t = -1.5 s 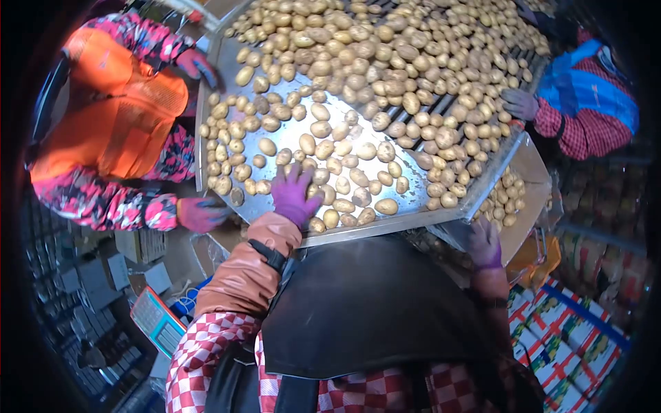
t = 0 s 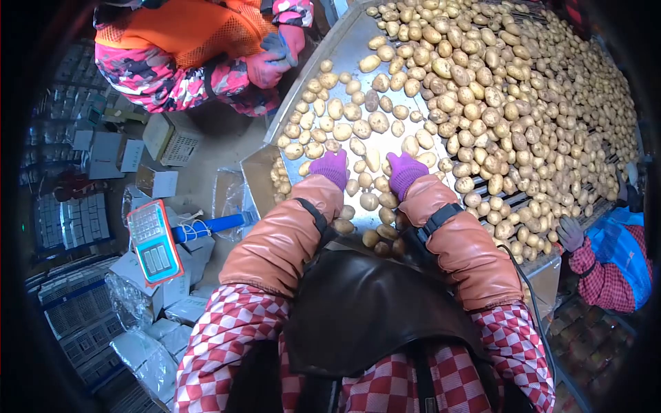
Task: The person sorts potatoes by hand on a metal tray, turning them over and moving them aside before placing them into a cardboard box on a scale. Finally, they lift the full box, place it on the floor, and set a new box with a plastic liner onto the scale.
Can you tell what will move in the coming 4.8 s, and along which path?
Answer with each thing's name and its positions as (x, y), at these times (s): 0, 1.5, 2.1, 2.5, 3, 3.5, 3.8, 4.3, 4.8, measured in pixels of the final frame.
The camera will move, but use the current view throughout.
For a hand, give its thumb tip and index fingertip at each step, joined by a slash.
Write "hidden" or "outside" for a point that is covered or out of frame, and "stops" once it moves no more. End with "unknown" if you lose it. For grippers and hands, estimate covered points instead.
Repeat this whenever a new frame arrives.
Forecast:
handful of large potatoes: hidden (449, 223) (508, 325) hidden hidden hidden hidden hidden hidden
pair of yellow potatoes: hidden (390, 154) (509, 314) hidden hidden hidden hidden hidden hidden
round yellow potato: hidden hidden hidden hidden (518, 252) (507, 317) (526, 345) hidden hidden
left hand: (346, 174)/(342, 151) (394, 163)/(390, 138) (500, 317)/(513, 303) (384, 220)/(402, 199) (383, 234)/(398, 205) (396, 228)/(422, 209) (396, 224)/(424, 207) (365, 235)/(377, 221) (358, 194)/(359, 179)
right hand: (392, 177)/(389, 157) (434, 223)/(444, 210) (517, 326)/(513, 316) (514, 267)/(529, 258) (513, 262)/(527, 236) (519, 316)/(515, 302) (534, 348)/(535, 338) (501, 277)/(496, 263) (431, 210)/(448, 194)

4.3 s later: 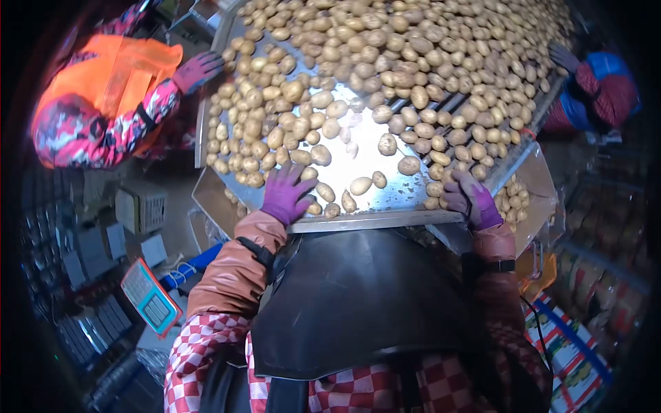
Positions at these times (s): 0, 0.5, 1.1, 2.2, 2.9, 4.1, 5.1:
yellow potato: hidden hidden (366, 148) (522, 199) (484, 203) hidden hidden
left hand: (308, 201)/(312, 182) (279, 164)/(275, 150) (273, 169)/(274, 158) (278, 158)/(269, 146) (315, 145)/(313, 122) (264, 182)/(262, 172) (264, 142)/(262, 133)
right hand: (471, 181)/(461, 171) (361, 149)/(372, 127) (367, 160)/(363, 146) (529, 193)/(522, 187) (494, 193)/(484, 182) (326, 125)/(328, 98) (341, 171)/(336, 163)

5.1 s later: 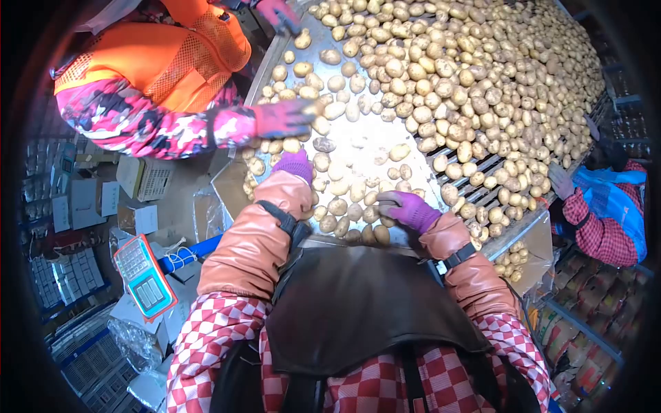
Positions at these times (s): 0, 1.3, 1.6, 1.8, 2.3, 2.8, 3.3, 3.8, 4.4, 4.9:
oval yellow potato: hidden (435, 236) (502, 273) (511, 285) hidden hidden hidden hidden hidden hidden
yellow potato: hidden hidden hidden hidden hidden hidden hidden (405, 200) (519, 260) hidden
left hand: (306, 156)/(305, 145) (438, 220)/(441, 199) (342, 182)/(341, 159) (357, 215)/(362, 184) (348, 206)/(345, 177) (335, 239)/(340, 222) (317, 172)/(325, 153) (386, 163)/(382, 139) (340, 209)/(341, 179) (338, 183)/(336, 152)
right hand: (383, 211)/(378, 200) (433, 238)/(439, 210) (519, 267)/(509, 257) (524, 284)/(519, 271) (523, 283)/(517, 269) (422, 203)/(421, 190) (380, 223)/(382, 201) (405, 200)/(395, 184) (523, 260)/(518, 241) (454, 226)/(444, 215)

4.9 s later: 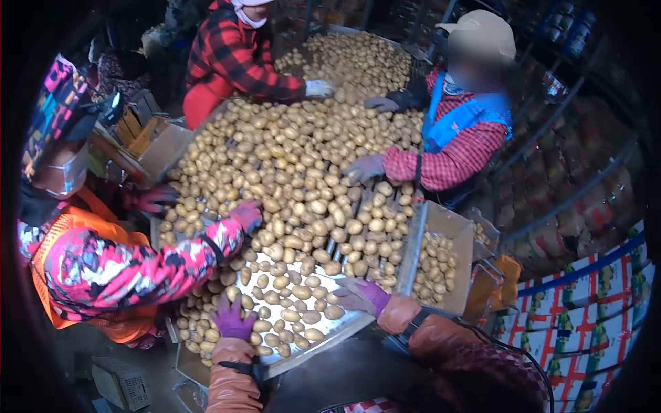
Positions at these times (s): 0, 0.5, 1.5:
left hand: (255, 317)/(238, 297) (289, 344)/(282, 319) (245, 325)/(233, 307)
right hand: (346, 285)/(337, 283) (323, 296)/(315, 291) (308, 309)/(300, 300)

